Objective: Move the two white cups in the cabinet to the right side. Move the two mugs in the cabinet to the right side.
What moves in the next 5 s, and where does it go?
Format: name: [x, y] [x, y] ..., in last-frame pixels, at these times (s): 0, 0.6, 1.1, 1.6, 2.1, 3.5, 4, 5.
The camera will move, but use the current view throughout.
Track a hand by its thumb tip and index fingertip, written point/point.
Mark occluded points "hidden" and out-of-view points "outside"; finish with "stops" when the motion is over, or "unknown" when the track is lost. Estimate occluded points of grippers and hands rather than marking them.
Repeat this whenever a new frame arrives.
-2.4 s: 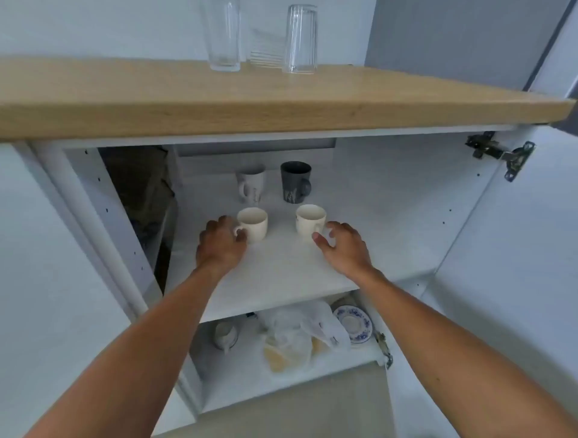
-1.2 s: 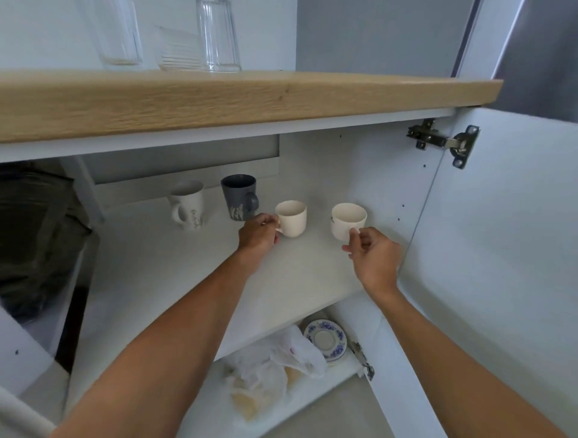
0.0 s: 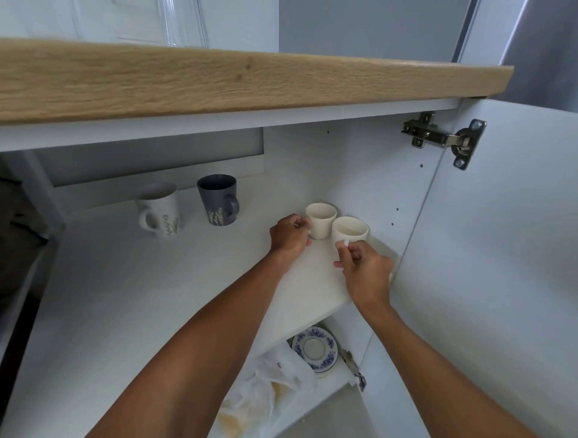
white patterned mug: [159, 210] [159, 210] [159, 210] [159, 210] [159, 210] [228, 196] [258, 187] [276, 182]
dark grey mug: [219, 200] [219, 200] [219, 200] [219, 200] [219, 200] [281, 193] [300, 190] [299, 191]
left hand: [303, 218]/[305, 231] [301, 214]/[306, 223] [305, 216]/[303, 220] [226, 219]/[218, 225] [158, 233]/[128, 214] [213, 203]/[216, 209] [246, 193]/[249, 199] [252, 200]/[249, 194]
right hand: [342, 243]/[343, 252] [337, 250]/[348, 253] [339, 253]/[352, 252] [286, 237]/[306, 223] [225, 225]/[251, 200] [282, 207]/[274, 212] [292, 206]/[285, 207] [273, 217]/[295, 204]

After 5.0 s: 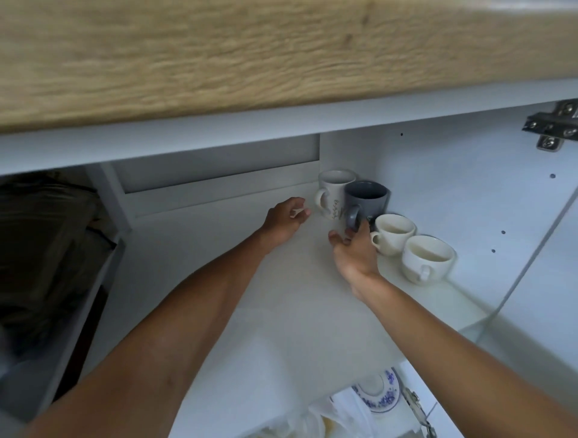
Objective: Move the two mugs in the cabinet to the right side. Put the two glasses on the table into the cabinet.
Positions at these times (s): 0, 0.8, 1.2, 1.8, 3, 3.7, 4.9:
clear ribbed glass: [119, 18] [119, 18] [119, 18] [119, 18] [113, 10] outside hidden
clear ribbed glass: [246, 16] [246, 16] [246, 16] [246, 16] [238, 11] outside outside
left hand: [309, 211]/[304, 204] [262, 333]/[237, 278] outside/[157, 429] unknown
right hand: [331, 232]/[357, 218] [310, 337]/[334, 272] unknown

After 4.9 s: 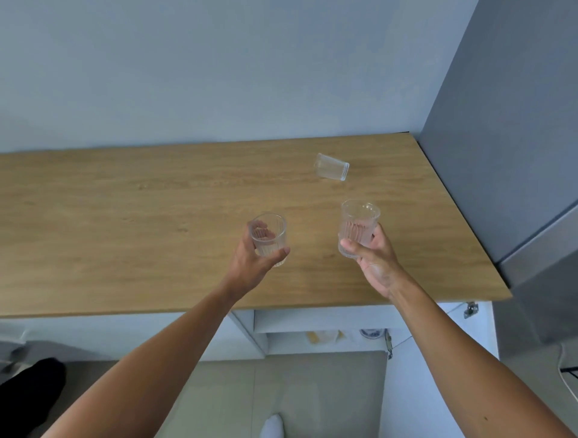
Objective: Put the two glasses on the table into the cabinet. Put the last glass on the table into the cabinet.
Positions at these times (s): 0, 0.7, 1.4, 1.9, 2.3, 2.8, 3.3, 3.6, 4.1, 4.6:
clear ribbed glass: [269, 238] [261, 358] [302, 304] [329, 279] [343, 269] [346, 264] [343, 277] stops
clear ribbed glass: [358, 228] [332, 364] [351, 314] [368, 281] [369, 272] [369, 271] [366, 278] stops
left hand: [288, 250]/[269, 229] [279, 380]/[263, 340] [313, 313]/[301, 296] [338, 286]/[329, 271] [351, 277]/[342, 262] [355, 278]/[343, 256] [338, 301]/[322, 271] [330, 321]/[313, 290] [327, 390]/[313, 334] [341, 331]/[326, 270]
right hand: [340, 245]/[351, 225] [315, 383]/[336, 350] [339, 316]/[353, 307] [356, 283]/[369, 275] [359, 275]/[369, 268] [356, 276]/[368, 266] [356, 303]/[381, 283] [350, 327]/[374, 301] [356, 418]/[391, 360] [385, 346]/[423, 285]

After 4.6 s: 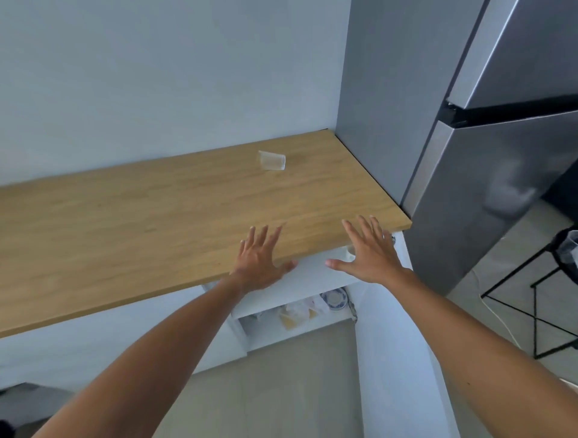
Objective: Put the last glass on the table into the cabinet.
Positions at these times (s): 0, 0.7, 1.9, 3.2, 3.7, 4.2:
clear ribbed glass: [272, 161] [272, 161] [275, 156] [297, 283] [299, 286] [292, 269]
left hand: [297, 260]/[278, 224] [258, 184]/[242, 164] [242, 196]/[234, 185] [251, 327]/[244, 299] [272, 319]/[265, 298] [271, 299]/[261, 279]
right hand: [328, 261]/[346, 218] [279, 174]/[291, 148] [270, 167]/[280, 156] [286, 297]/[303, 283] [288, 293]/[301, 284] [285, 273]/[294, 264]

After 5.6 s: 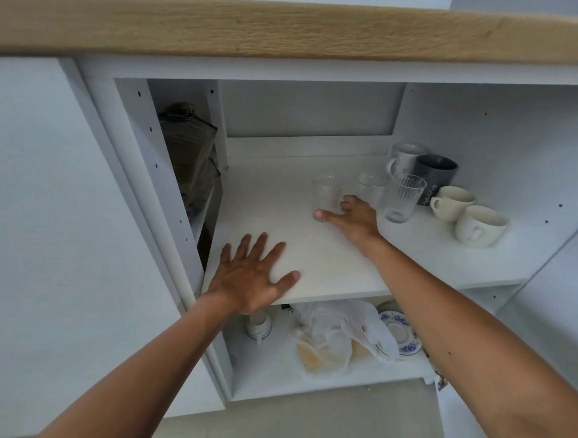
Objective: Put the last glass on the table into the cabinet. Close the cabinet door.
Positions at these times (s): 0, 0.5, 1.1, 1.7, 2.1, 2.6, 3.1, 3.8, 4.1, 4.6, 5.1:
white cabinet door: [537, 330] [537, 330] [537, 330] [537, 330] [537, 330] [537, 330] outside [543, 234] [488, 183] [445, 143] [476, 109]
left hand: [295, 273]/[283, 238] [296, 273]/[281, 241] [301, 288]/[275, 223] unknown
right hand: [316, 213]/[338, 203] [341, 247]/[365, 224] [426, 287]/[449, 223] unknown

